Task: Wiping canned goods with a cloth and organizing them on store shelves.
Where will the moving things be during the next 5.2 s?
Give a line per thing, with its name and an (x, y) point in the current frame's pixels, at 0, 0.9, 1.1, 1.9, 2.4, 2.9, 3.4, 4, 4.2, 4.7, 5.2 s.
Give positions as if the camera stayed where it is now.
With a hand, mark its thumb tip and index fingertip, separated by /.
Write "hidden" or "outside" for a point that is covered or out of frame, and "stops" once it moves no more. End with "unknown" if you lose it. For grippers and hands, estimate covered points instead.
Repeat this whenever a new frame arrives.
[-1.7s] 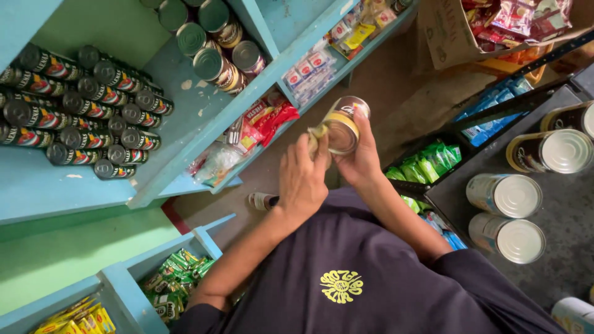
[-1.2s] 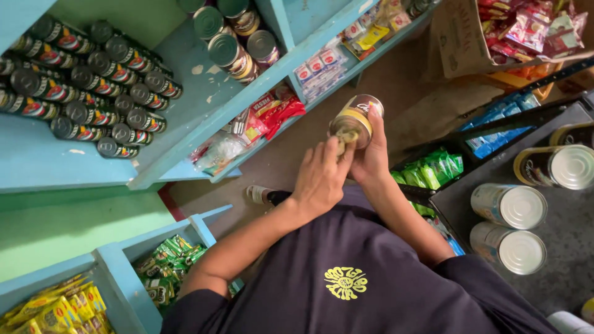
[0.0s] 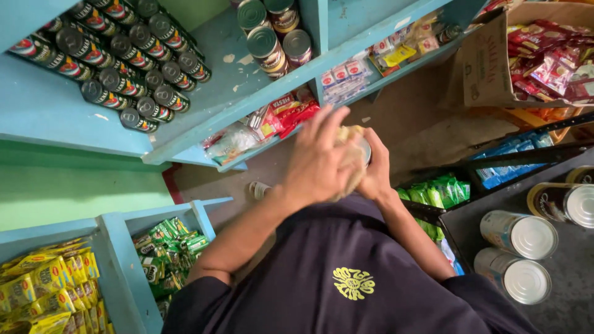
brown and yellow Choco can: (362, 151) (351, 152) (354, 152) (348, 148) (346, 154) (347, 154) (348, 154) (343, 155) (344, 152) (357, 147) (357, 157)
pale yellow cloth: (349, 158) (333, 160) (339, 185) (340, 182) (330, 166) (331, 169) (340, 177) (325, 172) (337, 170) (331, 136) (340, 136)
left hand: (362, 165)/(358, 144) (340, 170)/(341, 156) (347, 184)/(352, 164) (341, 178)/(351, 155) (330, 169)/(339, 149) (330, 182)/(338, 160) (340, 190)/(346, 166) (329, 176)/(330, 153) (337, 183)/(342, 158) (355, 169)/(347, 125) (346, 158)/(349, 117)
right hand: (334, 167)/(347, 133) (336, 168)/(346, 131) (328, 167)/(343, 132) (329, 165)/(340, 134) (328, 169)/(338, 134) (334, 167)/(342, 132) (332, 167)/(340, 135) (328, 181)/(332, 138) (327, 168)/(332, 136) (336, 167)/(343, 121) (358, 172)/(342, 133)

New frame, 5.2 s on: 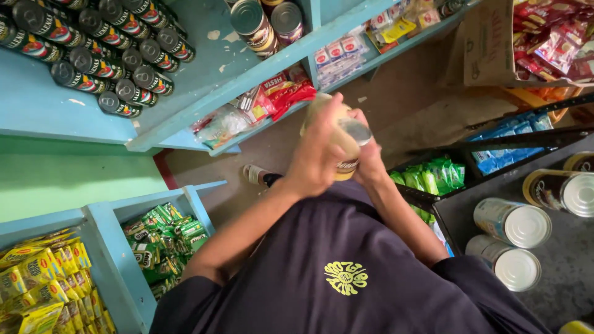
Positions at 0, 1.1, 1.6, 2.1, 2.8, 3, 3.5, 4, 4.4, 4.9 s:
brown and yellow Choco can: (351, 147) (370, 121) (353, 138) (348, 130) (388, 120) (387, 112) (398, 121) (399, 136) (366, 158) (354, 158)
pale yellow cloth: (332, 125) (351, 134) (333, 109) (313, 107) (357, 175) (386, 154) (380, 146) (365, 139) (358, 129) (345, 134)
left hand: (338, 150)/(342, 104) (353, 136)/(346, 107) (322, 120)/(345, 127) (319, 117)/(315, 101) (353, 209)/(368, 160) (383, 184)/(383, 147) (377, 151)/(374, 142) (379, 172)/(365, 118) (355, 124)/(375, 105) (353, 141)/(359, 114)
right hand: (351, 164)/(336, 120) (388, 125)/(371, 98) (359, 159)/(356, 111) (337, 154)/(356, 106) (419, 113)/(381, 103) (407, 118)/(372, 110) (437, 125)/(396, 107) (436, 150)/(395, 108) (350, 197)/(372, 127) (327, 176)/(360, 130)

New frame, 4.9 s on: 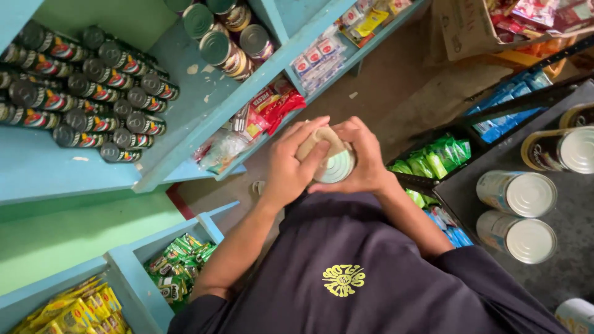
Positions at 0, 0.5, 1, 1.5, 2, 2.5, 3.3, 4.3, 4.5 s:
brown and yellow Choco can: (334, 163) (329, 156) (327, 147) (329, 152) (328, 169) (326, 165) (281, 150) (275, 188) (280, 193)
pale yellow cloth: (320, 143) (304, 144) (329, 172) (328, 172) (318, 149) (308, 150) (262, 156) (242, 164) (217, 183)
left hand: (329, 148)/(329, 121) (325, 149)/(301, 122) (336, 172)/(322, 152) (346, 170)/(331, 163) (339, 147)/(322, 141) (331, 153)/(310, 131) (260, 147)/(266, 136) (233, 171)/(244, 156) (206, 191)/(215, 165)
right hand: (312, 186)/(333, 135) (306, 169)/(330, 132) (311, 156)/(328, 127) (315, 163)/(328, 137) (313, 180)/(334, 145) (311, 185)/(324, 142) (290, 143)/(276, 123) (297, 188)/(283, 173) (308, 188)/(291, 176)

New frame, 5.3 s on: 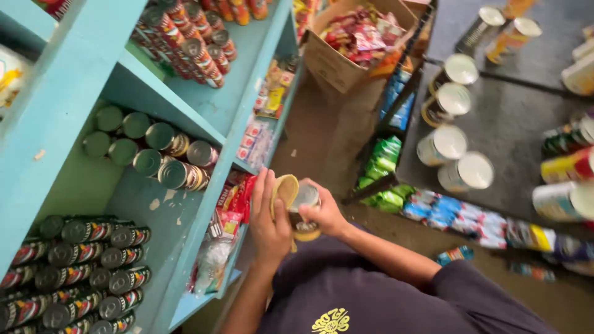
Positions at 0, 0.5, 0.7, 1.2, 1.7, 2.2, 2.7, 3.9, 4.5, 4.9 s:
brown and yellow Choco can: (304, 210) (326, 185) (317, 199) (304, 226) (317, 219) (306, 231) (302, 229) (305, 223) (306, 213) (305, 217)
pale yellow cloth: (284, 193) (323, 196) (305, 185) (298, 176) (299, 212) (292, 231) (289, 234) (294, 236) (289, 235) (288, 241)
left hand: (278, 199)/(271, 172) (318, 185)/(312, 164) (289, 166)/(298, 166) (269, 165)/(268, 169) (305, 215)/(301, 215) (295, 228)/(290, 231) (291, 226)/(286, 224) (299, 224)/(294, 221) (293, 222)/(288, 220) (295, 228)/(291, 226)
right hand: (297, 215)/(294, 197) (326, 177)/(316, 171) (314, 193)/(300, 189) (300, 234)/(291, 217) (308, 236)/(296, 211) (305, 258)/(292, 225) (307, 259)/(295, 225) (310, 250)/(290, 217) (310, 243)/(291, 208) (312, 247)/(290, 211)

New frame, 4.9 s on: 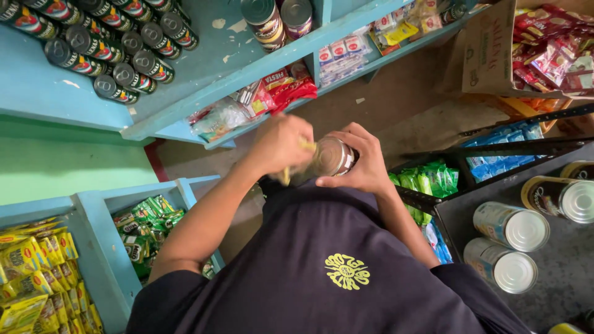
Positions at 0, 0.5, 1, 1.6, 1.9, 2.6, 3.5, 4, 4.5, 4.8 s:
brown and yellow Choco can: (334, 157) (336, 158) (336, 158) (340, 157) (335, 157) (337, 159) (340, 163) (391, 167) (361, 212) (316, 218)
pale yellow cloth: (299, 161) (304, 169) (314, 154) (310, 164) (301, 154) (312, 168) (359, 108) (363, 158) (379, 197) (334, 205)
left hand: (315, 157)/(314, 152) (318, 169)/(316, 162) (329, 148)/(322, 143) (333, 159)/(322, 154) (315, 147)/(310, 145) (334, 164)/(327, 158) (350, 117)/(367, 111) (373, 147)/(375, 150) (378, 215)/(388, 205) (344, 225)/(338, 216)
right hand: (314, 184)/(327, 139) (315, 185)/(327, 139) (313, 184)/(326, 137) (317, 187)/(327, 139) (314, 187)/(330, 137) (315, 189)/(326, 138) (366, 148)/(343, 147) (428, 166)/(411, 146) (387, 227)/(384, 197) (330, 225)/(342, 211)

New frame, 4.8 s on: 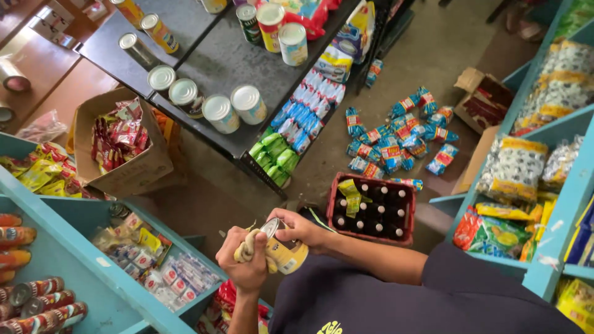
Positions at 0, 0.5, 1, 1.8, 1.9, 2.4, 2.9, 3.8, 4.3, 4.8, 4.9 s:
brown and yellow Choco can: (284, 246) (275, 257) (245, 231) (196, 201) (192, 200) (199, 232) (203, 224) (187, 230) (181, 215) (181, 233) (182, 247)
pale yellow cloth: (251, 249) (240, 256) (214, 231) (182, 221) (177, 221) (181, 230) (157, 222) (153, 249) (167, 237) (182, 256) (177, 269)
left hand: (261, 233)/(260, 239) (255, 245)/(250, 251) (209, 231)/(213, 212) (214, 216)/(175, 201) (200, 214)/(172, 206) (151, 244)/(179, 220) (155, 228)/(163, 221) (145, 254)/(165, 244) (182, 219)/(156, 241) (199, 237)/(168, 259) (193, 243)/(157, 274)
right hand: (278, 235)/(270, 228) (271, 228)/(263, 246) (241, 225)/(228, 214) (198, 200)/(200, 181) (197, 202)/(197, 184) (204, 254)/(186, 220) (207, 224)/(187, 210) (209, 239)/(166, 232) (189, 213)/(164, 218) (182, 227)/(161, 232) (183, 238)/(169, 238)

